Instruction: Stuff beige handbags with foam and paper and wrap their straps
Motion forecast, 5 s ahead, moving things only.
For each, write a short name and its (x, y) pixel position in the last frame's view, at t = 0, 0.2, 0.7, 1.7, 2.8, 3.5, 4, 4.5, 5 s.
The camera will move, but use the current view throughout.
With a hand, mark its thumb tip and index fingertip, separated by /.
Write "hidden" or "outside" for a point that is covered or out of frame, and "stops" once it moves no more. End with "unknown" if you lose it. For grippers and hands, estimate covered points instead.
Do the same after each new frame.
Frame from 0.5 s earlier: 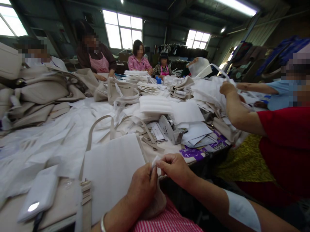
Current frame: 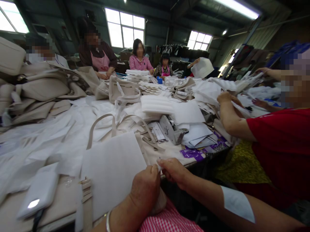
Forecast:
beige handbag with foam-covered flap: (115, 179) (115, 176) (117, 175) (116, 179) (117, 177) (118, 171) (112, 168) (113, 168) (117, 172)
small white foam strap wrap: (159, 168) (158, 166) (154, 164) (151, 172) (156, 172) (155, 169) (156, 167) (154, 166) (157, 166)
left hand: (155, 175)/(157, 174) (155, 173)/(157, 173) (155, 164)/(156, 176) (153, 164)/(157, 173) (156, 182)/(160, 189) (154, 182)/(153, 194) (155, 181)/(154, 191) (154, 178)/(153, 189) (155, 178)/(154, 188)
right hand: (157, 160)/(163, 170) (158, 161)/(163, 171) (155, 163)/(157, 164) (155, 156)/(155, 165) (154, 180)/(153, 178) (151, 175)/(153, 176) (180, 123)/(182, 129) (183, 136)/(185, 139) (161, 167)/(166, 178)

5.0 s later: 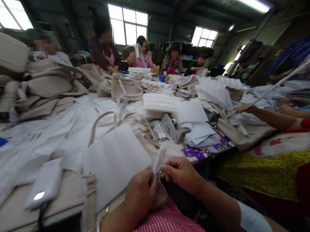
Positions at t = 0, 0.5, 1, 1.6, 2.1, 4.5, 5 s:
beige handbag with foam-covered flap: (119, 169) (118, 169) (116, 169) (114, 169) (114, 171) (127, 143) (122, 148)
small white foam strap wrap: (158, 164) (161, 166) (157, 163) (153, 163) (148, 167) (139, 154) (139, 154)
left hand: (156, 176)/(155, 185) (155, 179)/(156, 178) (152, 176)/(153, 179) (151, 173)/(155, 176) (145, 185)/(150, 186) unknown
right hand: (162, 165)/(167, 176) (157, 171)/(163, 182) (157, 175)/(156, 177) (154, 172)/(154, 176) (149, 172)/(150, 172) (150, 162)/(151, 158) (151, 169)/(153, 166)

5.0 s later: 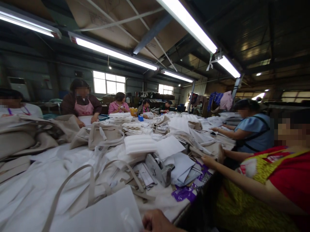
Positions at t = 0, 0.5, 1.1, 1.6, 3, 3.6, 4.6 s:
beige handbag with foam-covered flap: (104, 216) outside outside outside outside outside outside
small white foam strap wrap: (128, 220) outside outside outside hidden outside outside
right hand: outside outside outside outside outside (61, 227)/(65, 221) outside

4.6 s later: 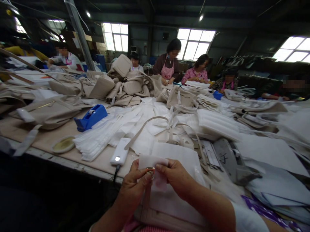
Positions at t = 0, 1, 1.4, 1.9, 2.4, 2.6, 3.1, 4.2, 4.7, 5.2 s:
small white foam strap wrap: (155, 169) (161, 180) (158, 181) (163, 184) (161, 187) (159, 188) (161, 184) hidden hidden (161, 170)
left hand: (152, 173)/(156, 170) (154, 185)/(156, 184) (148, 173)/(155, 178) (160, 170)/(161, 178) (160, 168)/(164, 178) (161, 170)/(163, 180) (161, 175)/(166, 182) unknown
right hand: (155, 165)/(155, 170) (159, 169)/(157, 172) (159, 171)/(156, 172) (158, 170)/(159, 174) (170, 183)/(159, 157) (169, 174)/(159, 172) (165, 172)/(162, 160) (256, 156)/(254, 161) (264, 168)/(265, 171) (252, 181)/(257, 187)

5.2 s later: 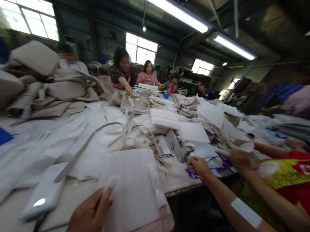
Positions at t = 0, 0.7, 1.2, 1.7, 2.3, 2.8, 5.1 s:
beige handbag with foam-covered flap: (132, 193) (128, 200) (129, 199) (126, 202) (123, 207) (124, 203) (132, 195)
small white foam strap wrap: (110, 189) (120, 185) (118, 187) (105, 206) (108, 204) (109, 204) (111, 191)
left hand: (112, 192)/(112, 197) (111, 197)/(114, 201) (111, 196)/(113, 184) (99, 195)/(112, 194) (92, 215)/(108, 211) (97, 224)/(106, 227) (100, 214)/(102, 216)
right hand: (187, 157)/(190, 160) (113, 187)/(120, 195) (114, 193)/(116, 193) (108, 192)/(112, 197) (105, 192)/(112, 196) (104, 207)/(108, 207) unknown

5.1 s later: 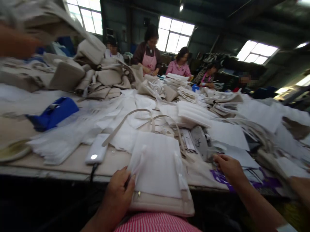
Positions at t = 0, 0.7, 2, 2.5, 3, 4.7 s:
beige handbag with foam-covered flap: (157, 173) (155, 173) (156, 172) (157, 172) (156, 174) (152, 167)
small white foam strap wrap: (139, 164) (144, 163) (135, 167) (132, 167) (131, 169) (128, 170)
left hand: (133, 177)/(134, 179) (131, 183)/(135, 182) (129, 179)/(135, 177) (125, 168)/(121, 160) (129, 159)/(129, 157) unknown

